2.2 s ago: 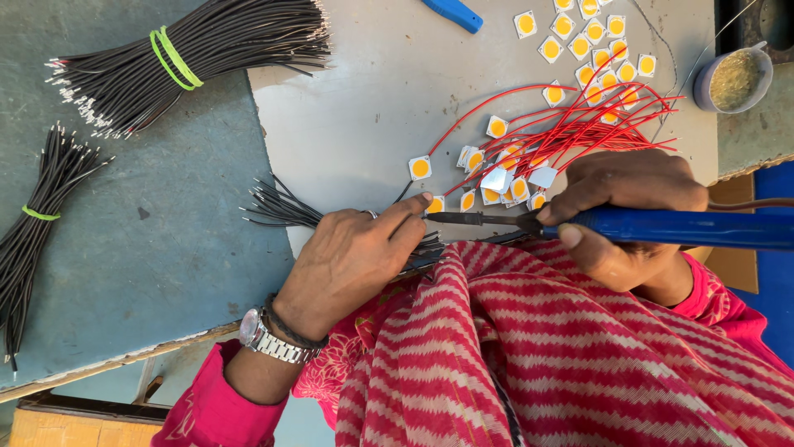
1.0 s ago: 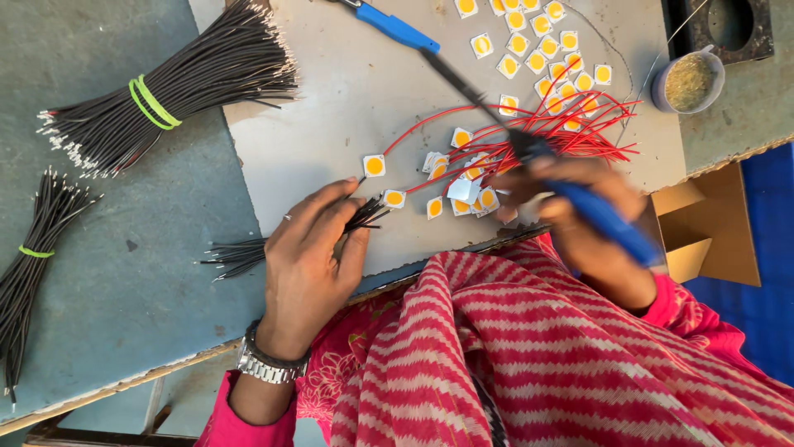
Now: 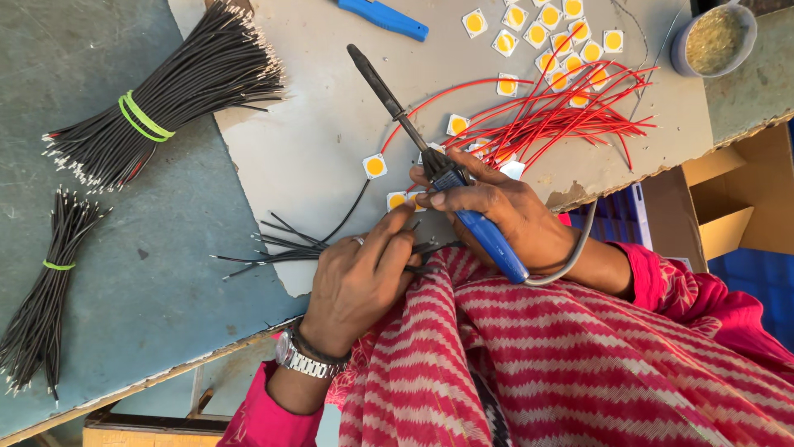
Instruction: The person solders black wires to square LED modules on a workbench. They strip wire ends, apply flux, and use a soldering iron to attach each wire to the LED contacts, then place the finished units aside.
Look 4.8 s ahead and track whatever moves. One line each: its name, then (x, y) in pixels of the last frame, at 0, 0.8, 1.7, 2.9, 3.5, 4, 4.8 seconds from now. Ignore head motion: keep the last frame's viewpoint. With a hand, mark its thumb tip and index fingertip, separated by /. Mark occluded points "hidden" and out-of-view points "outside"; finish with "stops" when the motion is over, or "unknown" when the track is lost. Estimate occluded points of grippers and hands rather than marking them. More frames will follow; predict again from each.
blue soldering iron: (449, 184) (624, 192) (574, 230) (576, 222) (606, 214) (574, 223) (610, 206)
left hand: (411, 255)/(402, 239) (395, 243)/(391, 235) (394, 244)/(399, 230) (400, 245)/(400, 234) stops
right hand: (444, 211)/(442, 199) (643, 195)/(625, 171) (533, 226)/(537, 219) (536, 214)/(540, 210) (573, 206)/(572, 201) (536, 216)/(539, 211) (584, 201)/(578, 188)

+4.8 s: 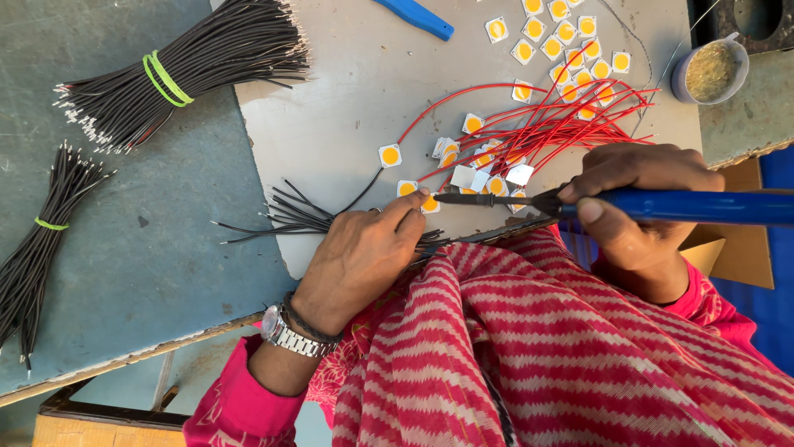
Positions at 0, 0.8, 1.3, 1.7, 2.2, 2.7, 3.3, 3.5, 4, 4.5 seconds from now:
blue soldering iron: (614, 206) (529, 122) (496, 150) (490, 157) (451, 116) (449, 135) (450, 168) (450, 174) (451, 187) (472, 181)
loose bunch of black wires: (320, 223) (290, 233) (281, 230) (317, 242) (285, 238) (285, 237) (297, 235) (305, 235) (310, 236) (312, 233)
square LED module with red wire: (390, 156) (388, 147) (387, 138) (391, 149) (374, 140) stops
square LED module with red wire: (407, 189) (399, 152) (394, 148) (421, 181) hidden hidden (402, 156) stops
square LED module with red wire: (429, 204) (420, 185) (419, 194) (419, 198) (384, 165) (384, 163) (408, 177) stops
left hand: (405, 234)/(405, 220) (377, 191)/(368, 171) (362, 193)/(356, 172) (410, 242)/(417, 217) (373, 207)/(377, 177) (373, 201)/(372, 178) (391, 231)/(390, 211) (403, 240)/(397, 222) (405, 249)/(404, 232) (405, 240)/(398, 235)
right hand: (590, 199)/(584, 188) (493, 162)/(513, 139) (470, 192)/(486, 169) (468, 190)/(478, 170) (425, 174)/(436, 133) (436, 172)/(440, 152) (443, 198)/(439, 183) (454, 206)/(444, 189) (454, 218)/(444, 202) (473, 200)/(465, 194)

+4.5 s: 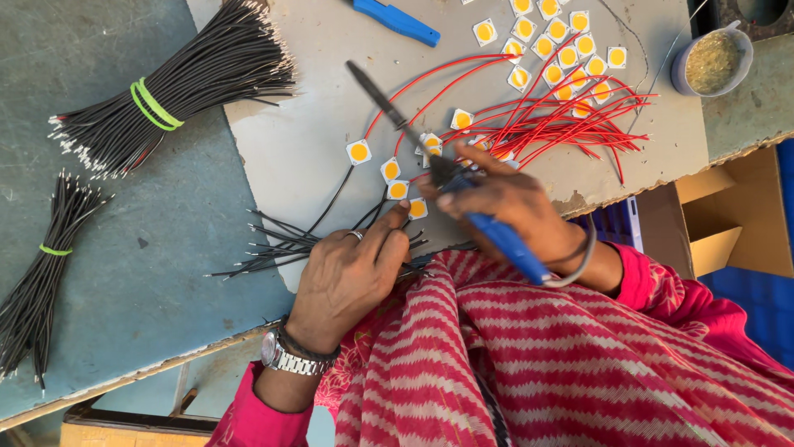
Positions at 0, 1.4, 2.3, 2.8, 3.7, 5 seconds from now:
blue soldering iron: (459, 190) (618, 117) (571, 43) (548, 37) (631, 51) (595, 216)
loose bunch of black wires: (305, 246) (319, 232) (317, 231) (316, 231) (317, 232) (318, 241)
left hand: (397, 249)/(390, 244) (401, 237)/(401, 231) (401, 240)/(400, 227) (403, 238)/(400, 228) (401, 239)/(403, 226) (404, 245)/(401, 239)
right hand: (462, 208)/(452, 204) (638, 87)/(614, 105) (558, 29)/(551, 26) (534, 20)/(526, 19) (666, 18)/(631, 35) (561, 217)/(561, 199)

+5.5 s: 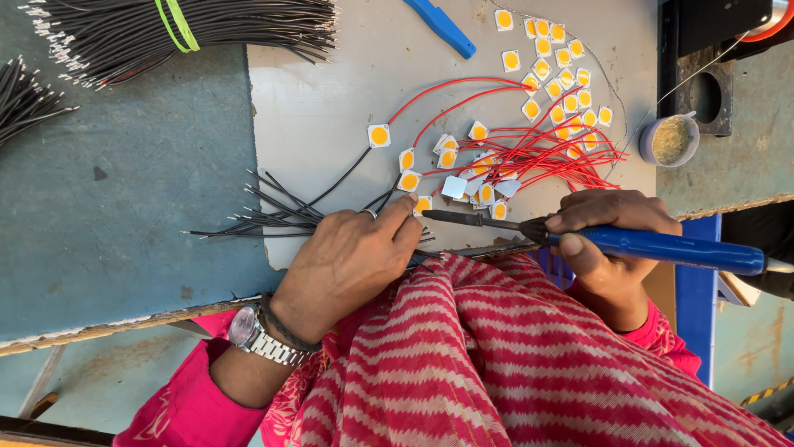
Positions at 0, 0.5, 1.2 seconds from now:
blue soldering iron: (589, 240) (609, 206) (488, 161)
loose bunch of black wires: (308, 221) (304, 221) (281, 223)
square LED module with red wire: (407, 159) (407, 159) (392, 144)
square LED module with red wire: (409, 181) (409, 181) (392, 168)
square LED module with red wire: (422, 205) (422, 205) (412, 173)
left hand: (397, 241)/(397, 232) (396, 239)/(396, 230) (383, 205)/(379, 178)
right hand: (566, 233)/(566, 219) (611, 211)/(606, 189) (446, 208)/(469, 171)

